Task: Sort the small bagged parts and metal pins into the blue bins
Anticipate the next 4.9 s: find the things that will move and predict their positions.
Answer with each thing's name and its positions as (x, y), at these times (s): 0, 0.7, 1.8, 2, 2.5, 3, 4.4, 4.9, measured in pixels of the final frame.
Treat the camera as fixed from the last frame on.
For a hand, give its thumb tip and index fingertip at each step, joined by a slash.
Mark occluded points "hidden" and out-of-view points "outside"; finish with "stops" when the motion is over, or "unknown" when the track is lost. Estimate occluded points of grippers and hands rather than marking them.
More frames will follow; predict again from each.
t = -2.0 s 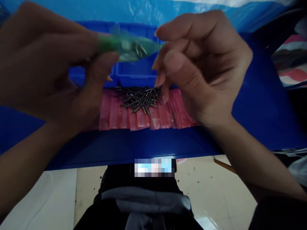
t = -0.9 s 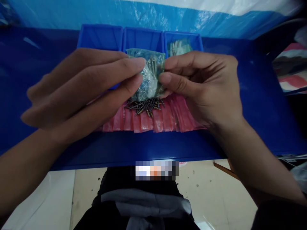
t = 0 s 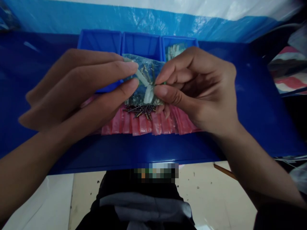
small green plastic bag of parts: (143, 80) (155, 80) (180, 55) stops
metal rivet pin: hidden hidden hidden hidden hidden hidden (150, 86) (157, 47)
right hand: (153, 93)/(159, 82) (161, 86)/(160, 71) (155, 89)/(157, 60) (153, 97)/(151, 65) (161, 86)/(155, 80) (149, 109)/(142, 106) (155, 89)/(157, 85) (169, 73)/(162, 42)

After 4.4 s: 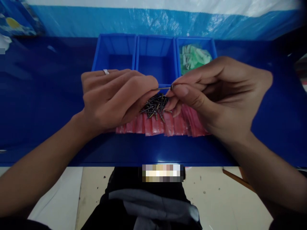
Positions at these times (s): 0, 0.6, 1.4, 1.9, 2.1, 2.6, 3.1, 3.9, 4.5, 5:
metal rivet pin: (166, 88) (178, 50) (162, 71) stops
metal rivet pin: hidden hidden hidden (164, 91) (164, 91) (165, 92) (144, 66) hidden hidden hidden
metal rivet pin: hidden hidden hidden hidden hidden hidden hidden (168, 85) (167, 99) (162, 92)
left hand: (150, 93)/(155, 86) (143, 80)/(145, 79) (149, 92)/(156, 69) (153, 93)/(149, 90) (154, 96)/(146, 91) (152, 95)/(150, 91) (143, 88)/(149, 83) (149, 99)/(157, 92) (157, 107)/(160, 97) (151, 95)/(152, 90)
right hand: (173, 91)/(176, 87) (188, 75)/(186, 46) (173, 94)/(165, 99) (169, 95)/(174, 83) (170, 97)/(175, 85) (173, 97)/(177, 81) (164, 108)/(155, 101) (183, 83)/(186, 86) (154, 118)/(153, 91) (174, 93)/(176, 90)

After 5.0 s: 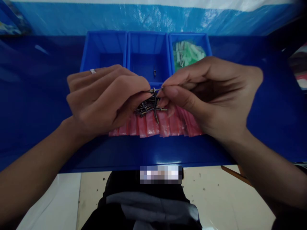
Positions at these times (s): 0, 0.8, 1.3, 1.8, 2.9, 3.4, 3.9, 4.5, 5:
metal rivet pin: (154, 91) (138, 56) stops
metal rivet pin: hidden hidden hidden (149, 93) (154, 89) (153, 91) (152, 87) (143, 58) (143, 58)
left hand: (142, 95)/(143, 90) (140, 84)/(140, 79) (137, 88)/(137, 83) (135, 91)/(147, 63) (143, 91)/(141, 86) (144, 95)/(140, 90) (139, 102)/(137, 90) (135, 84)/(132, 81) (146, 102)/(148, 87)
right hand: (166, 92)/(167, 89) (161, 104)/(148, 96) (157, 103)/(149, 101) (161, 92)/(153, 96) (162, 93)/(171, 84) (164, 96)/(169, 85) (168, 89)/(173, 79) (156, 107)/(147, 107) (165, 94)/(169, 93)

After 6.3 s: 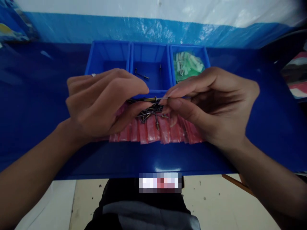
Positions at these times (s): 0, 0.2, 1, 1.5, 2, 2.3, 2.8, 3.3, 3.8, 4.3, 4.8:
metal rivet pin: (154, 100) (153, 100) (141, 76) stops
metal rivet pin: hidden hidden hidden hidden (159, 99) (159, 101) (158, 101) (157, 102) (157, 97) (152, 62) (152, 62)
left hand: (149, 105)/(143, 97) (144, 103)/(140, 101) (135, 86)/(134, 74) (139, 95)/(139, 88) (147, 106)/(153, 96) (147, 107)/(152, 96) (146, 102)/(143, 97) (148, 104)/(145, 99) (143, 97)/(140, 94) (139, 89)/(136, 86) (139, 93)/(138, 91)
right hand: (166, 104)/(171, 96) (167, 104)/(170, 96) (172, 97)/(163, 74) (159, 113)/(152, 114) (170, 97)/(168, 98) (168, 102)/(169, 98) (168, 102)/(170, 100) (170, 99)/(170, 97) (171, 95)/(174, 91) (156, 114)/(147, 112) (163, 107)/(153, 106)

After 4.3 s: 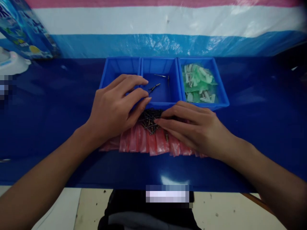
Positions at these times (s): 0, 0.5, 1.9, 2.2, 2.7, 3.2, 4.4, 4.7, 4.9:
metal rivet pin: hidden hidden (166, 112) (167, 111) (167, 112) (166, 111) (158, 80) stops
left hand: (149, 101)/(146, 97) (149, 105)/(149, 102) (156, 114)/(157, 112) (157, 116)/(158, 110) (156, 116)/(158, 108) (156, 114)/(158, 111) (148, 103)/(155, 91) (148, 104)/(154, 96) (149, 104)/(153, 97)
right hand: (166, 125)/(157, 123) (173, 119)/(163, 119) (180, 112)/(181, 105) (181, 112)/(183, 108) (179, 112)/(185, 108) (177, 115)/(181, 109) (169, 124)/(160, 119) (165, 127)/(158, 123) (167, 125)/(160, 125)

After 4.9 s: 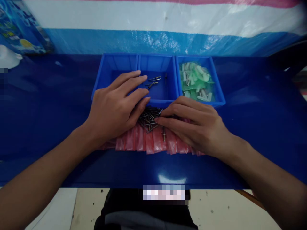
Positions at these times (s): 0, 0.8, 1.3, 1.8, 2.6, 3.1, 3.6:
metal rivet pin: hidden (164, 108) (164, 109) (163, 111) (161, 70) (154, 76) (154, 76)
left hand: (146, 102)/(150, 95) (154, 111)/(159, 104) (157, 113)/(156, 107) (155, 115)/(153, 109) (143, 109)/(136, 119) (146, 103)/(152, 91) (143, 103)/(148, 101)
right hand: (164, 123)/(157, 124) (177, 111)/(179, 105) (176, 112)/(181, 106) (180, 114)/(183, 108) (183, 105)/(188, 80) (163, 124)/(157, 123) (164, 121)/(157, 119)

